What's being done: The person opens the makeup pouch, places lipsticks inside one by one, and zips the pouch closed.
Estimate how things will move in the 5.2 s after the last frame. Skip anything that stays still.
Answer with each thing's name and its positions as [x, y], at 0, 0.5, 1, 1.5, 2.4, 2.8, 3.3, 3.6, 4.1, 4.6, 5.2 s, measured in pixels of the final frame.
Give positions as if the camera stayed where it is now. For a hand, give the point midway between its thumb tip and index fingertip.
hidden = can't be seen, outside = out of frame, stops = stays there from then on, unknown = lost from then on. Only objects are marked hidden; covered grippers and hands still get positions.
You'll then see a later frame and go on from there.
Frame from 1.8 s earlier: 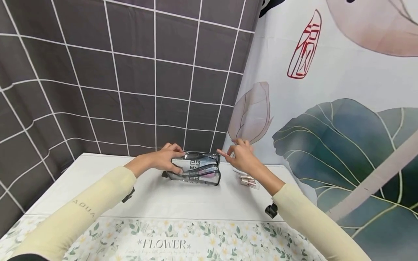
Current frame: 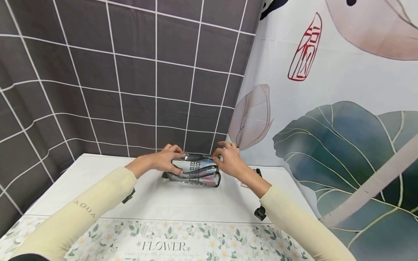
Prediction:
black lipstick with silver band: [259, 173] [259, 173] [259, 173] [259, 173] [262, 175] [264, 175] [263, 174] [263, 169] [253, 162] [241, 155] [226, 151]
right hand: [216, 159] [235, 161] [251, 169] [260, 176] [270, 178] [273, 180] [271, 180] [270, 176] [260, 172] [250, 166] [234, 158]

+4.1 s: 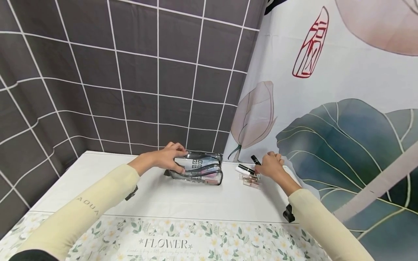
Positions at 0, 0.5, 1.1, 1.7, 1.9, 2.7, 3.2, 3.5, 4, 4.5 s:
black lipstick with silver band: [256, 161] [244, 154] [228, 149] [213, 148] [209, 151] [202, 157] [197, 164] hidden hidden hidden
right hand: [263, 170] [253, 164] [237, 156] [223, 153] [219, 155] [210, 158] [206, 163] [207, 164] [209, 162] [214, 160]

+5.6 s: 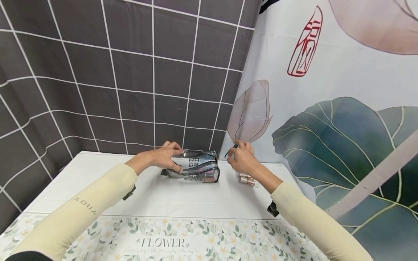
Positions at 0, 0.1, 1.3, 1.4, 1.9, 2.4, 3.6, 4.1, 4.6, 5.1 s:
dusty pink lip gloss tube: [254, 170] [254, 170] [254, 170] [254, 170] [258, 171] [256, 170] [221, 148] [208, 154] [201, 158] [195, 159]
right hand: [231, 159] [233, 160] [260, 171] [261, 171] [264, 172] [263, 169] [230, 149] [216, 154] [209, 157] [202, 158]

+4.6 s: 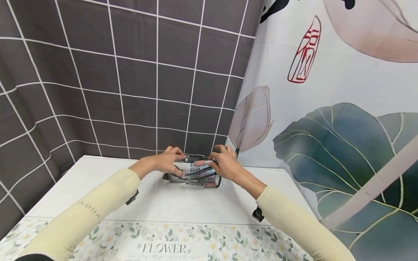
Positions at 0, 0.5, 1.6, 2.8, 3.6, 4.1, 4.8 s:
clear rose-gold lipstick: [248, 187] [248, 187] [248, 187] [248, 187] [248, 187] [245, 180] [219, 154]
right hand: [210, 162] [203, 163] [208, 160] [259, 191] [258, 194] [250, 182] [228, 159]

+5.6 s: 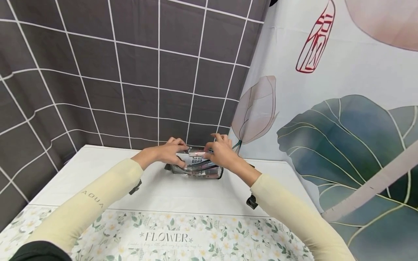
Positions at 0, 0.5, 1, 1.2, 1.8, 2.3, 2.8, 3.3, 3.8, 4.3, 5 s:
clear rose-gold lipstick: [249, 174] [249, 174] [249, 174] [249, 174] [247, 174] [244, 167] [225, 148] [206, 148] hidden hidden hidden
right hand: [205, 154] [206, 150] [242, 159] [250, 171] [255, 178] [250, 169] [232, 151] [214, 151] [210, 155] [217, 151] [238, 160]

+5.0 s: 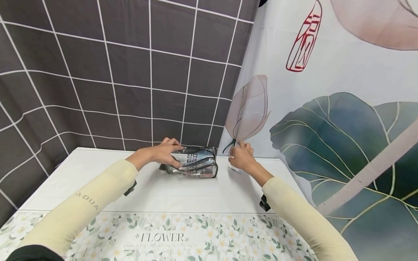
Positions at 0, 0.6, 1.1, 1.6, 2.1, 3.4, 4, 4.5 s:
white lip balm tube: [234, 169] [233, 167] [232, 165] [223, 146] [200, 148] hidden hidden hidden
right hand: [233, 159] [242, 173] [241, 170] [230, 150] [207, 150] [228, 146] [241, 161] [246, 168]

